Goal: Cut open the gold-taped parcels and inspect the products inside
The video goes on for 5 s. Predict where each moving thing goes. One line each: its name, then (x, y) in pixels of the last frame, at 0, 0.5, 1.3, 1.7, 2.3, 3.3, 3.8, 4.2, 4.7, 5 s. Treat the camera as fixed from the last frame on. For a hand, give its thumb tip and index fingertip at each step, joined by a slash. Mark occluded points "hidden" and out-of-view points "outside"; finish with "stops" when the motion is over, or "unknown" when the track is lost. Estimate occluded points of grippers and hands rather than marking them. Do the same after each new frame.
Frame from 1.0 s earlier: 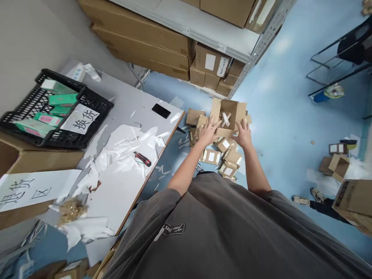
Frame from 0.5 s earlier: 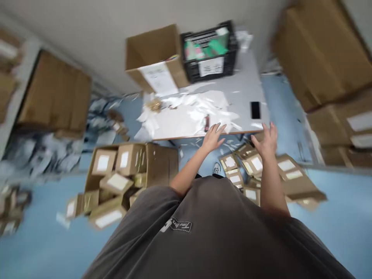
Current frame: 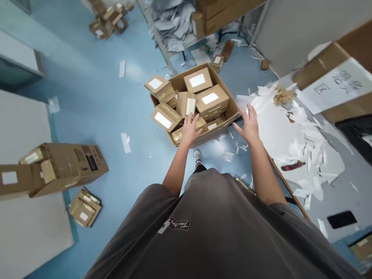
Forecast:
gold-taped parcel with white label: (166, 118) (164, 117) (171, 115) (179, 129) (178, 128) (179, 128) (178, 127) (179, 127) (181, 125) (201, 116)
plain brown gold-taped parcel: (186, 104) (177, 100) (184, 102) (184, 102) (184, 106) (197, 94) (212, 108) (215, 111) (208, 110) (211, 99)
left hand: (202, 129)/(199, 114) (169, 119)/(152, 114) (179, 125)/(168, 110) (181, 139)/(177, 122) (178, 137)/(173, 121) (180, 135)/(174, 119) (181, 132)/(175, 117) (183, 131)/(177, 117) (186, 129)/(180, 115) (204, 122)/(200, 104)
right hand: (232, 124)/(238, 106) (180, 118)/(174, 101) (182, 117)/(165, 101) (185, 131)/(174, 120) (184, 114)/(178, 110) (204, 103)/(193, 87) (219, 116)/(207, 101) (219, 120)/(207, 110) (212, 116)/(205, 102) (209, 104)/(205, 86)

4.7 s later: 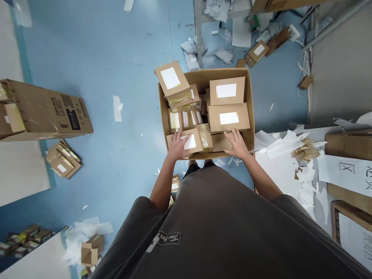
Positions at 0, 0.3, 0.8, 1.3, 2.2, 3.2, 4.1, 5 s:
gold-taped parcel with white label: (173, 83) (173, 83) (173, 83) (173, 83) (168, 86) (258, 113) (279, 196) (294, 195)
gold-taped parcel with white label: (187, 143) (212, 142) (226, 143) (224, 143) (226, 139) stops
plain brown gold-taped parcel: (224, 142) (233, 141) hidden hidden hidden hidden hidden hidden
left hand: (191, 154)/(190, 134) (213, 156)/(218, 134) (228, 156)/(230, 137) (202, 145)/(198, 131) (172, 107)/(166, 92) (237, 140)/(244, 124) (258, 191)/(272, 191) (268, 194)/(282, 201)
right hand: (224, 150)/(224, 131) (228, 144)/(234, 123) (237, 155)/(240, 134) (227, 152)/(227, 132) (182, 106)/(175, 88) (249, 143)/(262, 129) (263, 203)/(273, 197) (272, 193)/(288, 197)

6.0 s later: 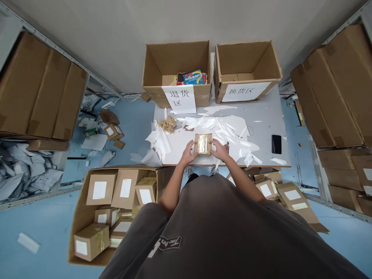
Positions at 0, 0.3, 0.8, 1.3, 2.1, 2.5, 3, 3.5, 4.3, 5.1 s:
red and black utility knife: (227, 147) (227, 147) (227, 147) (227, 147) (229, 141) (209, 140) (213, 145) (227, 152) (222, 140) (222, 155)
left hand: (198, 152)/(197, 141) (198, 148)/(196, 139) (198, 155)/(196, 142) (202, 160)/(200, 148) (206, 155)/(198, 137) (213, 153)/(201, 137) (213, 153)/(202, 138) (214, 153)/(201, 138) (211, 157)/(214, 149) (210, 160)/(213, 150)
right hand: (210, 151)/(207, 141) (212, 147)/(208, 139) (212, 150)/(211, 140) (210, 159)/(207, 147) (227, 142)/(229, 140) (208, 141)/(209, 139) (214, 153)/(214, 147) (224, 154)/(227, 152) (216, 145)/(222, 142) (221, 156)/(222, 158)

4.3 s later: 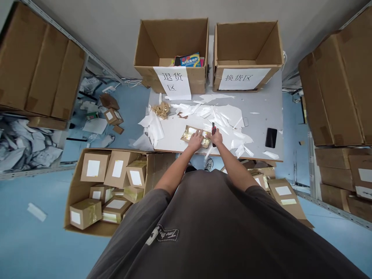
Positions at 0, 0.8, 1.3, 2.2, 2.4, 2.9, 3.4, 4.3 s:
gold-taped parcel with white label: (196, 137) (196, 137) (196, 138) (197, 136) (197, 139) (197, 138) (192, 138) (188, 139)
red and black utility knife: (213, 130) (212, 144) (220, 146) (211, 140) (213, 140) (214, 141) (203, 122) (204, 139)
left hand: (200, 146)/(204, 139) (199, 149)/(203, 139) (201, 142)/(202, 129) (202, 140)/(202, 130) (202, 140)/(202, 131) (201, 140)/(200, 130) (188, 141)/(189, 134) (193, 149)/(195, 139)
right hand: (206, 134)/(213, 132) (210, 145)/(211, 148) (219, 145)/(218, 148) (212, 142)/(214, 140) (214, 142)/(215, 139) (211, 141)/(215, 141) (197, 126)/(205, 123) (203, 141)/(205, 142)

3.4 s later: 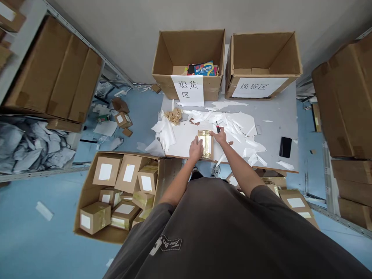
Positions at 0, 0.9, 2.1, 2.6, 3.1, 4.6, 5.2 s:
red and black utility knife: (218, 129) (220, 147) (223, 158) (222, 161) (225, 153) (219, 142) (215, 150)
left hand: (202, 148)/(202, 140) (206, 156)/(208, 146) (206, 157)/(208, 145) (207, 157)/(208, 144) (207, 150)/(209, 138) (203, 146)/(200, 140) (204, 148)/(197, 140)
right hand: (210, 133)/(218, 130) (217, 148)/(218, 149) (215, 153)/(220, 156) (212, 156)/(218, 159) (221, 151)/(222, 155) (210, 141)/(216, 142) (210, 147)/(208, 144)

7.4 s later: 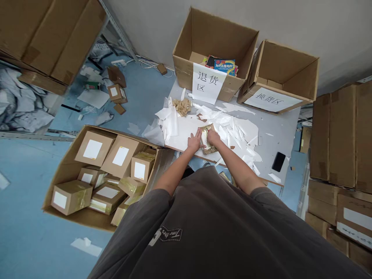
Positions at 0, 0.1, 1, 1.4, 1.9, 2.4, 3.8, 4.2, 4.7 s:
red and black utility knife: hidden hidden hidden (226, 147) (222, 138) (221, 153) (223, 151) (245, 152) (220, 137)
left hand: (209, 146)/(203, 131) (208, 146)/(203, 131) (206, 146)/(202, 130) (208, 147)/(200, 134) (209, 150)/(212, 145) (207, 154)/(211, 144) (210, 146)/(212, 137) (210, 146)/(212, 137) (204, 148)/(202, 138)
right hand: (202, 134)/(206, 131) (203, 137)/(206, 134) (214, 160)/(213, 157) (220, 147)/(225, 148) (216, 144)/(221, 140) (219, 152)/(219, 155) (223, 152)/(225, 148) (242, 151)/(242, 151) (212, 137)/(218, 135)

